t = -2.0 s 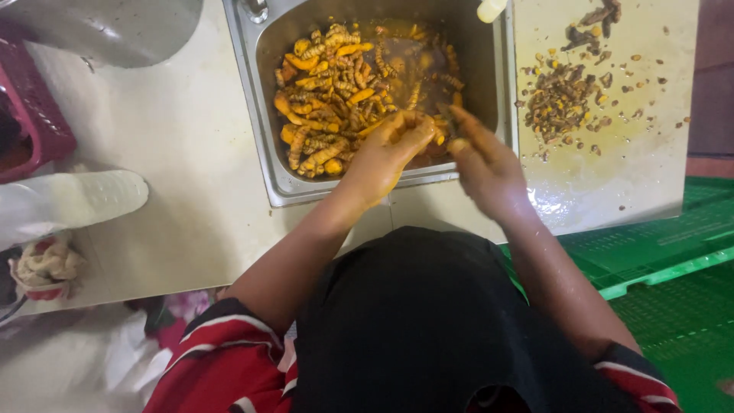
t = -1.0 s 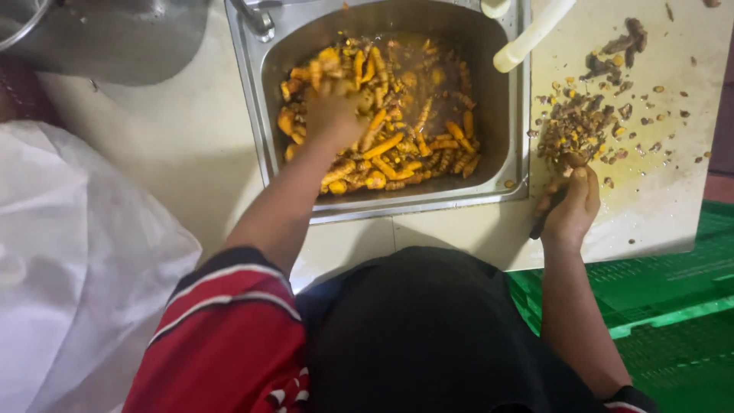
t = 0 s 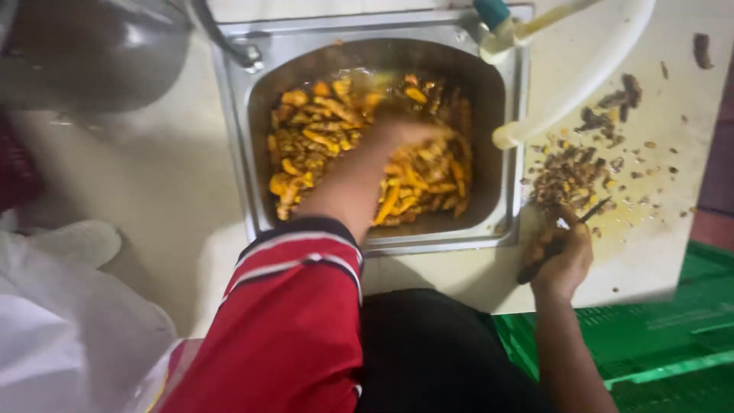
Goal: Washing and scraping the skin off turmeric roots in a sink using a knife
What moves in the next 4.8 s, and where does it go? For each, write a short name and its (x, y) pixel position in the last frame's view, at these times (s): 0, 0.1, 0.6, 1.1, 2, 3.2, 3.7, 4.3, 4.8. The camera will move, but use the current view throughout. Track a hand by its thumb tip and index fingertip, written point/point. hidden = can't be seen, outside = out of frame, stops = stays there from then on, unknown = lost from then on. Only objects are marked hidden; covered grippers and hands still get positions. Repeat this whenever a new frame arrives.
small knife with black handle: (562, 239) (563, 237) (561, 245) (563, 245) (565, 240) (467, 246) (443, 266) (438, 266) (545, 230)
heap of turmeric roots: (365, 147) (365, 148) (348, 183) (350, 209) (366, 180) (353, 186) stops
turmeric root: hidden hidden hidden hidden hidden (428, 204) (428, 210) (424, 218) (419, 221)
left hand: (456, 120)/(419, 116) (456, 148)/(426, 136) (398, 232)/(395, 191) (326, 243)/(330, 219) (333, 191)/(349, 180) (429, 227)/(436, 194) (434, 240)/(443, 205) (432, 245)/(442, 217) (407, 229)/(421, 204)
right hand: (582, 221)/(560, 205) (581, 224)/(561, 207) (576, 226)/(558, 216) (582, 232)/(556, 211) (579, 228)/(561, 205) (474, 267)/(483, 220) (444, 282)/(449, 236) (440, 281)/(444, 242) (530, 239)/(566, 185)

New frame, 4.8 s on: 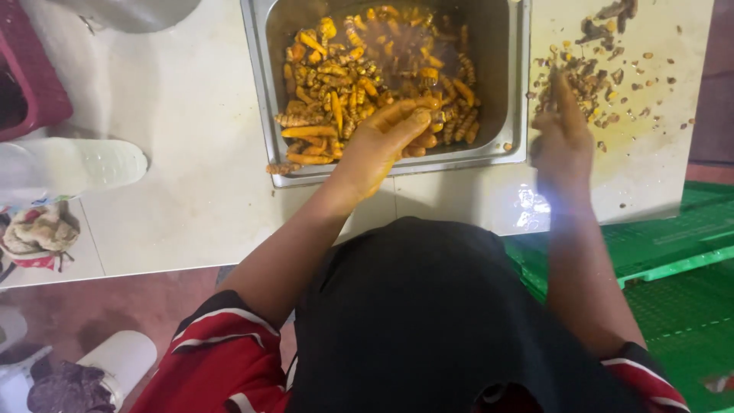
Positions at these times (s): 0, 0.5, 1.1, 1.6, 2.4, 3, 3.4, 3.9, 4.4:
small knife with black handle: (550, 117) (457, 134) (476, 114) (545, 166) (559, 163) (543, 160) (446, 132) (443, 137) (556, 107)
turmeric root: hidden hidden hidden hidden hidden hidden (423, 100) (425, 105) (418, 115)
left hand: (423, 119)/(434, 103) (436, 119)/(436, 110) (433, 120)/(433, 121) (407, 113)/(398, 87) (327, 85)/(317, 99) (355, 81)/(359, 86) (420, 115)/(423, 98) (429, 119)/(427, 99) (411, 130)/(405, 112)
right hand: (537, 126)/(568, 70) (468, 152)/(471, 105) (487, 134)/(484, 99) (567, 135)/(585, 107) (576, 140)/(573, 118) (566, 135)/(583, 103) (463, 145)/(464, 93) (449, 151)/(447, 111) (553, 119)/(566, 72)

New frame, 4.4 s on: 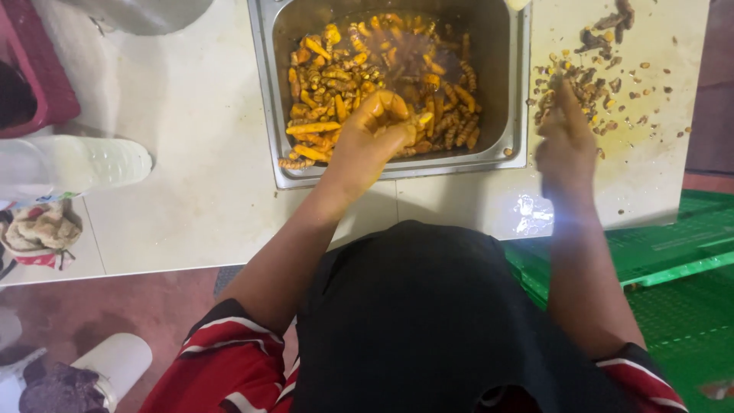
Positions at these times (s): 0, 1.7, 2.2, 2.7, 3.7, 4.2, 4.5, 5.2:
small knife with black handle: (555, 115) (477, 136) (523, 172) (526, 189) (474, 134) (450, 149) (459, 136) (458, 145)
turmeric root: hidden hidden hidden hidden (421, 120) (433, 127) (446, 136) (446, 128)
left hand: (413, 135)/(407, 117) (428, 122)/(430, 113) (327, 79)/(316, 58) (349, 97)/(343, 85) (417, 124)/(421, 102) (437, 138)/(438, 120) (443, 138)/(444, 126) (449, 144)/(441, 114)
right hand: (552, 126)/(564, 80) (477, 159)/(480, 111) (522, 146)/(524, 119) (538, 153)/(550, 138) (479, 159)/(484, 110) (455, 168)/(449, 117) (469, 154)/(461, 117) (467, 165)/(461, 120)

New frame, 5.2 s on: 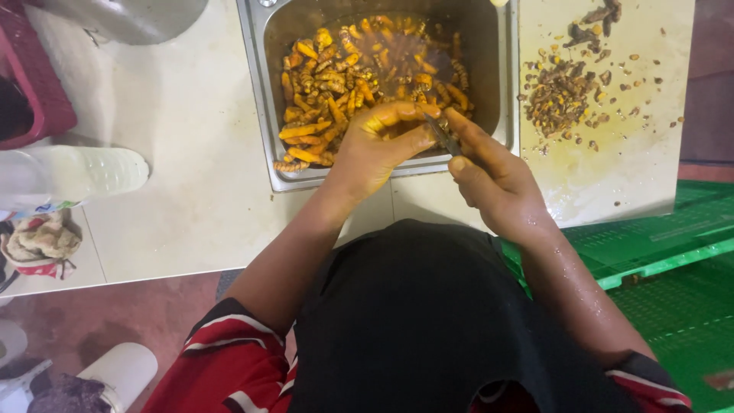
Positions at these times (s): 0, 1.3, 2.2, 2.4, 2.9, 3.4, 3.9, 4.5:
small knife with black handle: (448, 141) (448, 132) (450, 152) (466, 147) (457, 150) (459, 157) (459, 154) (545, 173)
heap of turmeric roots: (369, 86) (369, 86) (369, 86) (369, 86) (369, 86) (369, 86) (369, 86) (378, 98)
left hand: (439, 140)/(431, 111) (444, 128)/(438, 104) (443, 134)/(438, 112) (439, 136)/(432, 116) (430, 134)/(413, 122) (443, 128)/(426, 134) (437, 131)/(421, 145) (359, 128)/(349, 105)
right hand: (457, 160)/(450, 116) (454, 149)/(453, 110) (462, 157)/(451, 117) (471, 156)/(455, 117) (469, 160)/(452, 119) (463, 157)/(448, 115) (470, 150)/(453, 116) (569, 134)/(577, 111)

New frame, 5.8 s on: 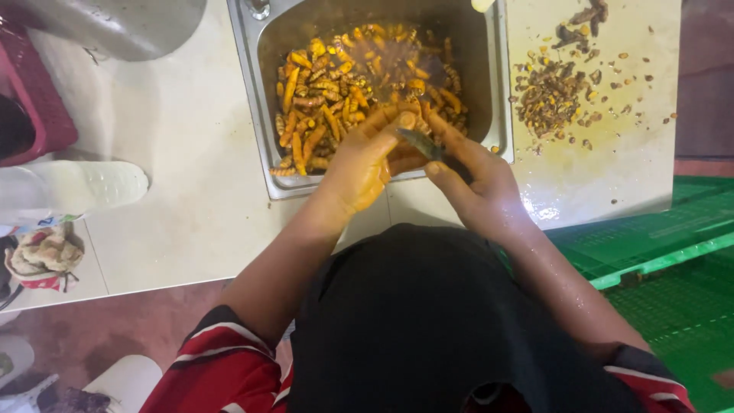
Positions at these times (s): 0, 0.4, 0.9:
small knife with black handle: (436, 153) (436, 150) (519, 124)
left hand: (412, 116)/(417, 109) (416, 118)/(424, 114) (402, 127)/(412, 99)
right hand: (431, 164)/(435, 115) (433, 163)/(437, 122) (507, 135)/(527, 76)

